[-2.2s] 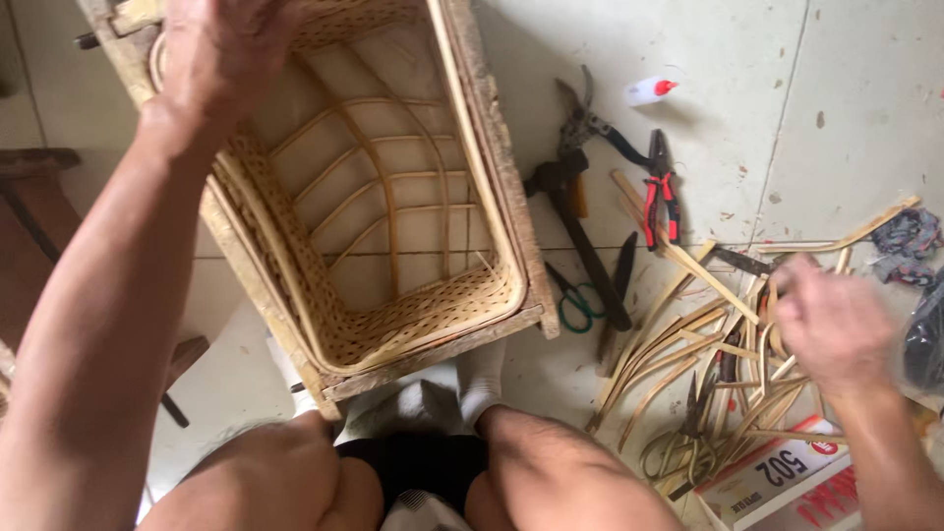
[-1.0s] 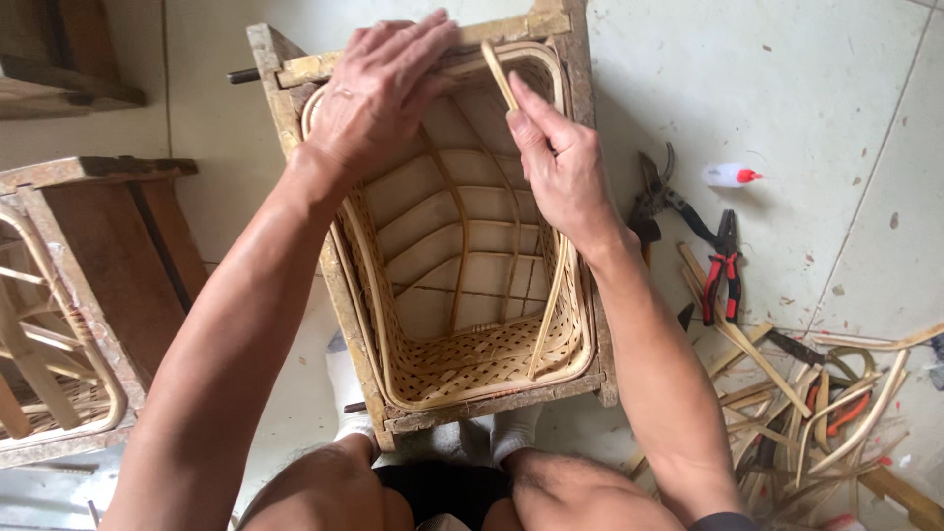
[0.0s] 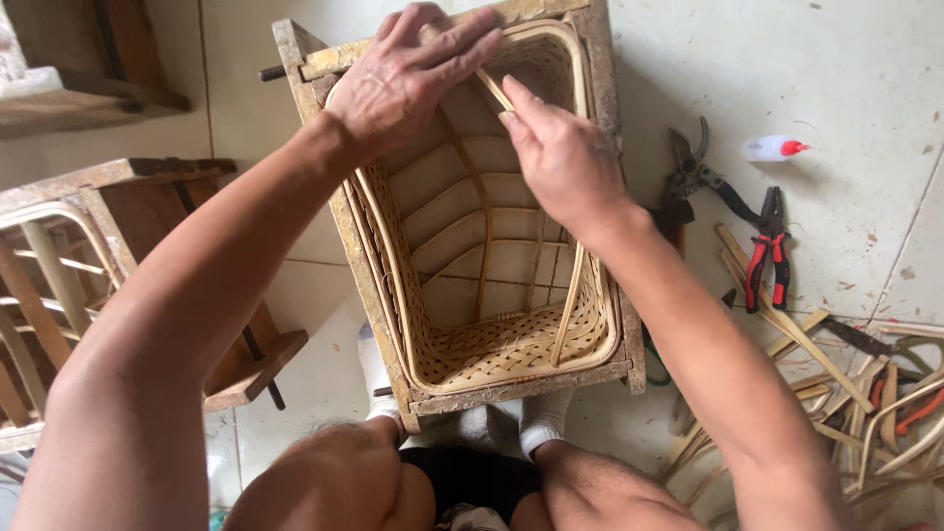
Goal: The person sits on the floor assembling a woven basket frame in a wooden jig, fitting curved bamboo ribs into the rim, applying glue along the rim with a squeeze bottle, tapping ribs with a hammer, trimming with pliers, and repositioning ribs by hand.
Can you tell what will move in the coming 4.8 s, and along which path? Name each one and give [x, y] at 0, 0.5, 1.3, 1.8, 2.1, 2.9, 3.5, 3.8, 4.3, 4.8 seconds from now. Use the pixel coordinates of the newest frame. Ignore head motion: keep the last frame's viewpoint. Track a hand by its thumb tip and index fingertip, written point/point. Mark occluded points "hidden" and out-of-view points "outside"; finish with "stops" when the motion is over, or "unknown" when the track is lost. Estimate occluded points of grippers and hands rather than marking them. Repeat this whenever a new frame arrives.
wooden jig with woven basket: [472, 207] [466, 213] [430, 203] [466, 206] [511, 231] [501, 225] [474, 230] [445, 236] [435, 229] [456, 230]
hammer with dark handle: [676, 236] [676, 236] [676, 236] [768, 350] [831, 529] [417, 317] [617, 248] [842, 455] [731, 372] [684, 434]
long curved bamboo rib: [578, 221] [493, 179] stops
left hand: [445, 72]/[504, 24] [408, 77]/[357, 63] [305, 157]/[252, 172] [321, 175]/[276, 188] [354, 215]/[322, 221] [369, 201]/[336, 183] [349, 182]/[326, 181] [368, 204]/[305, 138] [599, 170]/[551, 121] [534, 318]/[550, 229]
right hand: [513, 130]/[513, 95] [648, 277]/[701, 219] [692, 289]/[708, 272] [747, 246]/[746, 241] [877, 304]/[805, 297] [483, 229]/[453, 245] [628, 195]/[632, 181] [816, 343]/[811, 301] [686, 314]/[676, 306] [652, 400]/[656, 376]

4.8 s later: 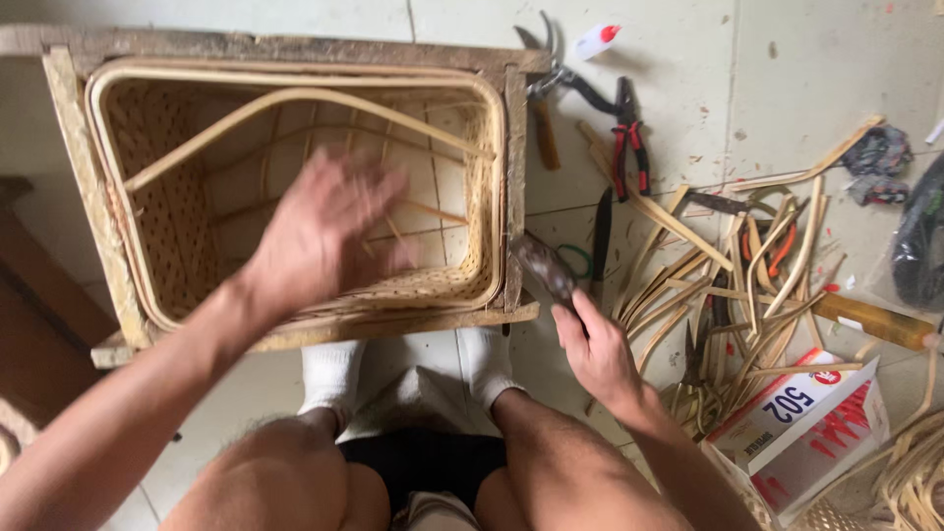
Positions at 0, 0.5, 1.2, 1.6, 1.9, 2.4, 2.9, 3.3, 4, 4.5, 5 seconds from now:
hammer with dark handle: [578, 317] [557, 364] [544, 342] stops
knife with wooden handle: [599, 258] [599, 258] [599, 258] [588, 271] [621, 259] [623, 286] [577, 317] stops
long curved bamboo rib: hidden hidden hidden hidden hidden hidden hidden [709, 305] [840, 218] [297, 51] [301, 151]
left hand: [418, 255]/[406, 160] [381, 334]/[375, 283] [196, 302]/[153, 277] [201, 250]/[93, 228] [188, 244]/[115, 209] [356, 340]/[344, 262] [337, 355]/[355, 281] [326, 320]/[302, 273] [165, 286]/[111, 270] [166, 242]/[120, 234] [166, 233]/[102, 217]
right hand: [562, 314]/[561, 292] [553, 356]/[560, 346] [605, 231]/[620, 225] [618, 241]/[628, 243] [643, 243]/[651, 240] [622, 276]/[623, 271] [641, 244]/[654, 247] [721, 271]/[717, 274] [906, 187]/[894, 185] [133, 16]/[77, 9] [124, 177]/[72, 155]

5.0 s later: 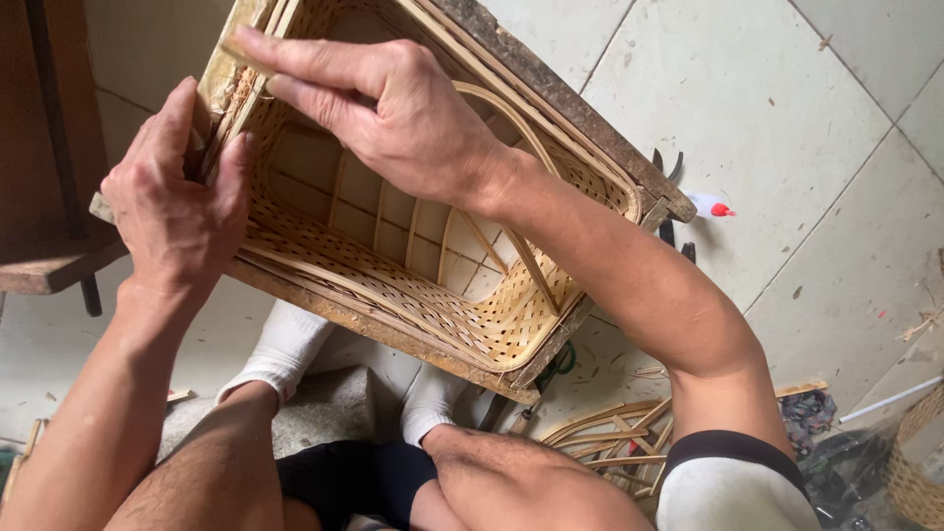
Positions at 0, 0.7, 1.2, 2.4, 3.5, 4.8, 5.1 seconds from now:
long curved bamboo rib: [443, 170] [477, 175] [466, 181] [423, 191] stops
long curved bamboo rib: hidden hidden hidden hidden [461, 168] [373, 236] [403, 248]
left hand: [240, 136]/[189, 82] [254, 146]/[263, 76] [257, 136]/[212, 60] [307, 345]/[364, 297] [224, 213]/[178, 174] [236, 218]/[228, 185] [341, 364]/[384, 289]
right hand: [281, 99]/[247, 46] [308, 121]/[282, 89] [305, 137]/[304, 106] [580, 406]/[584, 396] [334, 136]/[311, 70] [311, 238]/[317, 183] [659, 349]/[649, 355]

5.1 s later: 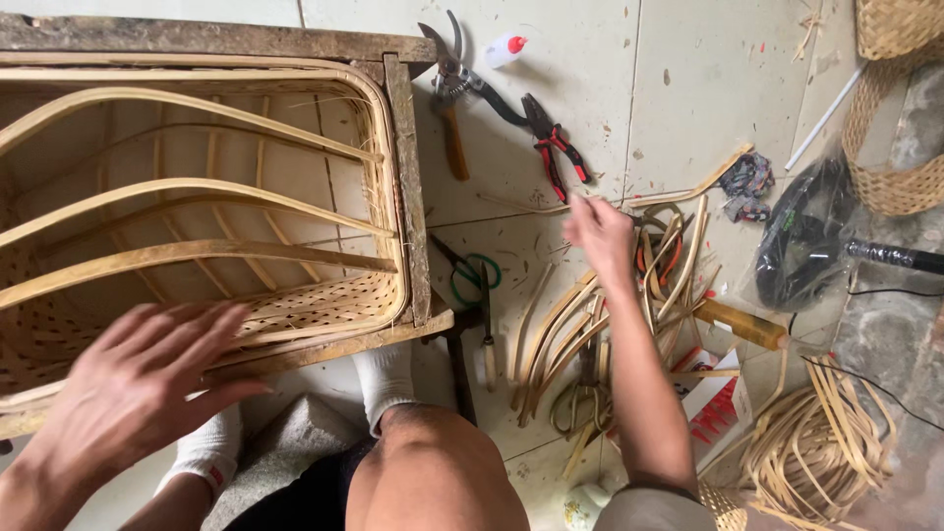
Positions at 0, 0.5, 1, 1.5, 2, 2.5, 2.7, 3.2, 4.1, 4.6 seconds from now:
short curved bamboo rib: [593, 207] [607, 203] [391, 174] [400, 190] [382, 190] [381, 197] [381, 203] [354, 208] stops
short curved bamboo rib: hidden hidden hidden hidden hidden hidden hidden hidden [552, 309] [274, 186]
left hand: [243, 395]/[230, 304] [256, 365]/[269, 305] [274, 363]/[276, 316] [285, 367]/[297, 315] [299, 289]/[295, 204] [311, 91]/[239, 41] [294, 100]/[227, 46] [254, 223]/[184, 89] [263, 402]/[266, 316] [273, 363]/[283, 323]
right hand: [562, 196]/[561, 208] [620, 187]/[630, 182] [398, 130]/[391, 94] [401, 139]/[407, 95] [358, 137]/[356, 93] [349, 145]/[345, 104] [345, 153]/[340, 112] [576, 268]/[578, 263] [540, 267]/[546, 266] [336, 136]/[346, 83]

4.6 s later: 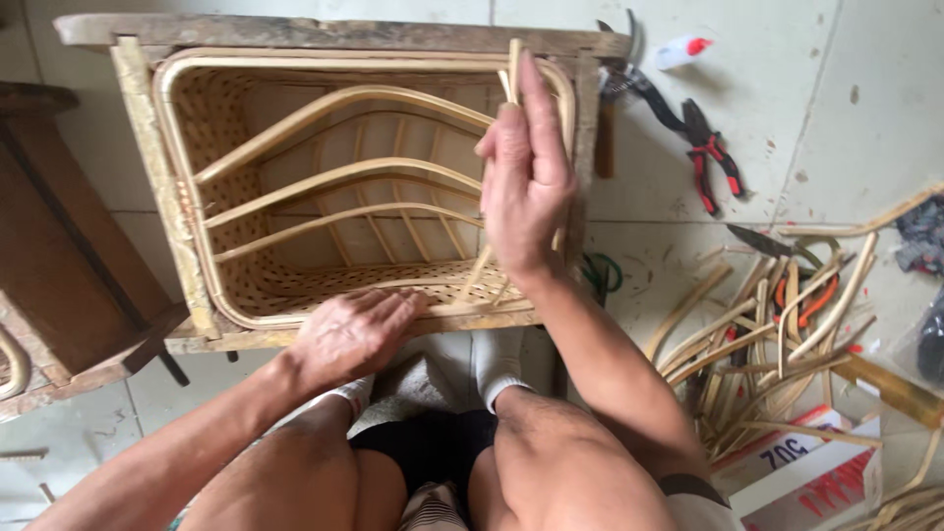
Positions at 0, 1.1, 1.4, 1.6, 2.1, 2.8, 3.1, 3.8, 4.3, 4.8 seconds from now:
short curved bamboo rib: [509, 170] [422, 209] [529, 165] stops
short curved bamboo rib: hidden hidden hidden [695, 382] [705, 384] [460, 174] [466, 180] [450, 183] [471, 184] [471, 184]
left hand: [402, 328]/[417, 293] [371, 121]/[420, 80] [311, 272]/[322, 220] [286, 328]/[294, 279] [366, 335]/[366, 292] [403, 342]/[407, 293] [409, 341]/[413, 299] [305, 112]/[363, 84] [290, 289]/[295, 236] [309, 364]/[315, 316]
right hand: [518, 126]/[541, 75] [371, 139]/[378, 85] [627, 296]/[639, 282] [686, 362]/[678, 363] [724, 358]/[727, 355] [452, 112]/[449, 59] [451, 110]/[454, 68] [399, 128]/[393, 86] [768, 240]/[829, 226] [877, 265]/[914, 249]

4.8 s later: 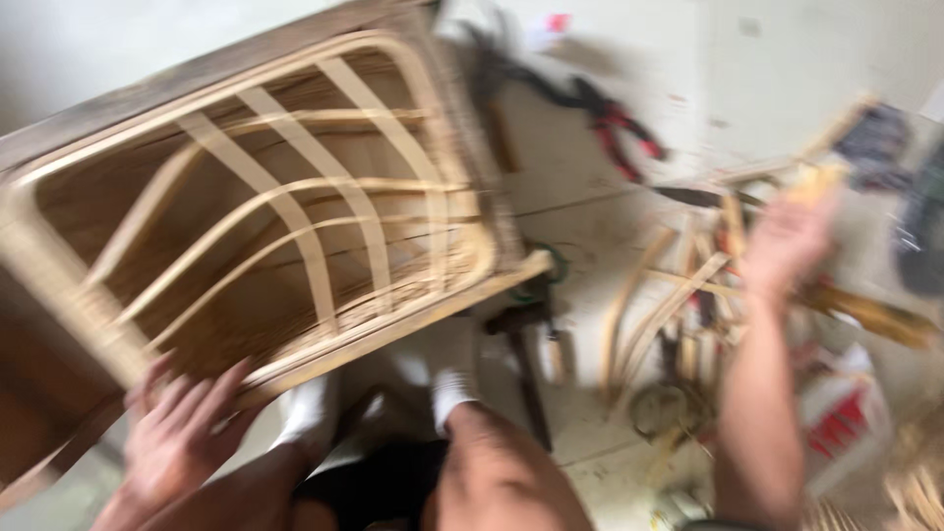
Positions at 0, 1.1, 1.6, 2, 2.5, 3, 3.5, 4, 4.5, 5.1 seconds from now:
hammer with dark handle: [527, 369] [527, 369] [527, 369] [527, 369] [527, 369] [524, 346] [490, 405] [488, 350] [524, 329] [526, 298]
knife with wooden handle: [553, 327] [553, 327] [553, 327] [553, 327] [544, 333] [482, 369] stops
short curved bamboo rib: [804, 192] [296, 204] [266, 230] [220, 225] stops
left hand: [249, 406]/[239, 359] [203, 237]/[157, 182] [172, 172]/[176, 113] [231, 328]/[235, 306] [270, 377]/[295, 335] [277, 370]/[301, 330] [273, 374]/[303, 332] [275, 376]/[302, 335] [275, 374]/[301, 333] [278, 371]/[246, 337]
right hand: [802, 186]/[833, 162] [244, 164]/[226, 124] [170, 164]/[157, 128] [607, 232]/[611, 200] [547, 282]/[559, 279] [509, 321]/[535, 306] [519, 346]/[506, 322] [517, 307]/[519, 285] [549, 294]/[550, 281] [566, 246]/[568, 237]

